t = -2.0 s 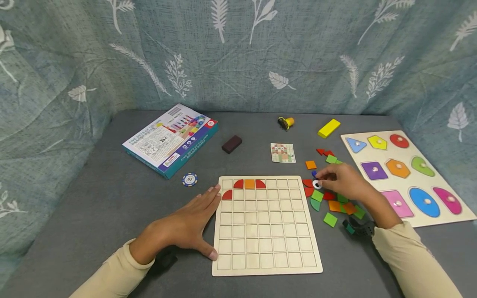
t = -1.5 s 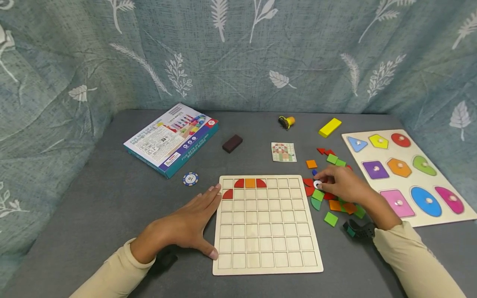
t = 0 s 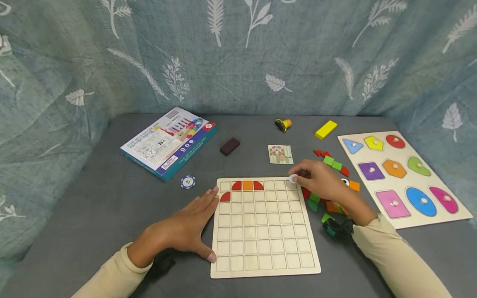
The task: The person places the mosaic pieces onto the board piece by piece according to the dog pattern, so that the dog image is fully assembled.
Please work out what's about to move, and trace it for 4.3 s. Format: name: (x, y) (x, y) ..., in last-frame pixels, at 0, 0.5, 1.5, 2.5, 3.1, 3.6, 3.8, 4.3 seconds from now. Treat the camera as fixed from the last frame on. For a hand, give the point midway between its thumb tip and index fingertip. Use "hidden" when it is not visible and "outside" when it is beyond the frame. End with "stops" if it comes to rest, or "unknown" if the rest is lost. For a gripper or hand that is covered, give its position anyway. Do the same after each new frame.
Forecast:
white round eye piece: (293, 178) (272, 177) (244, 182) (237, 195) stops
right hand: (280, 176) (261, 175) (234, 180) (225, 192) (227, 192) (230, 188) (237, 183) (264, 167)

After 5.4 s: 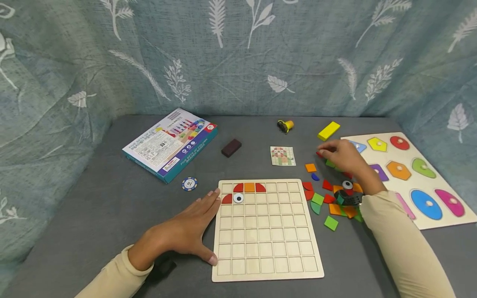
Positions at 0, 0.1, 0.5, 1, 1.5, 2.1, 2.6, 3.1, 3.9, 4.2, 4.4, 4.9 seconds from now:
red triangle piece: (320, 154) (320, 154) (319, 154) (319, 154) (318, 153) (315, 151) (306, 158) (294, 163) (267, 182) (258, 189) (252, 193) (249, 200)
right hand: (307, 150) (308, 150) (306, 154) (307, 153) (305, 154) (302, 152) (293, 158) (283, 162) (257, 182) (249, 187) (243, 191) (238, 197)

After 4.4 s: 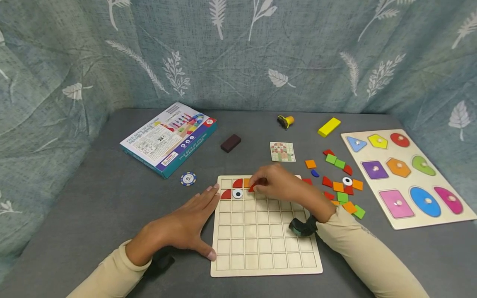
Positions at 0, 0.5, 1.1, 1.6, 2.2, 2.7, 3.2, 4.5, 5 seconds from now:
right hand: (243, 187) (238, 193) (239, 193) (239, 193) (255, 180) (274, 174) (308, 168) (333, 181) (332, 181)

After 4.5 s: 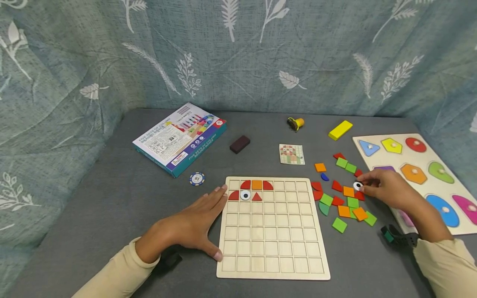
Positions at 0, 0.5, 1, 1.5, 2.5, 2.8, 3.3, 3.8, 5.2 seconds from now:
white round eye piece: (358, 186) (358, 186) (356, 184) (345, 181) (320, 169) (314, 169) (303, 173) (289, 178) (267, 195)
right hand: (344, 185) (343, 185) (341, 183) (331, 178) (306, 170) (300, 167) (291, 171) (278, 174) (257, 190)

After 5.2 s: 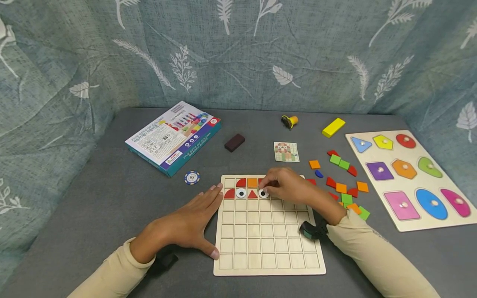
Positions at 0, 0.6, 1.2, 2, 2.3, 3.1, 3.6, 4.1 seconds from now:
right hand: (253, 188) (254, 189) (274, 173) (324, 167) (335, 165) (338, 166) (337, 167) (334, 170)

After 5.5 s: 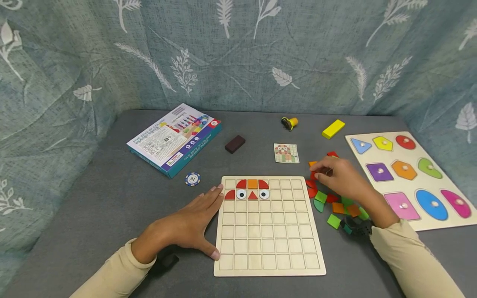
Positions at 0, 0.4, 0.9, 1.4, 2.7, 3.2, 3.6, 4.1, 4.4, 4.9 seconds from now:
red quarter-circle piece: (313, 176) (300, 183) (284, 192) (275, 195) stops
right hand: (302, 173) (287, 180) (271, 189) (263, 192) (292, 170) (308, 162) (315, 159) (322, 154) (322, 157) (322, 159)

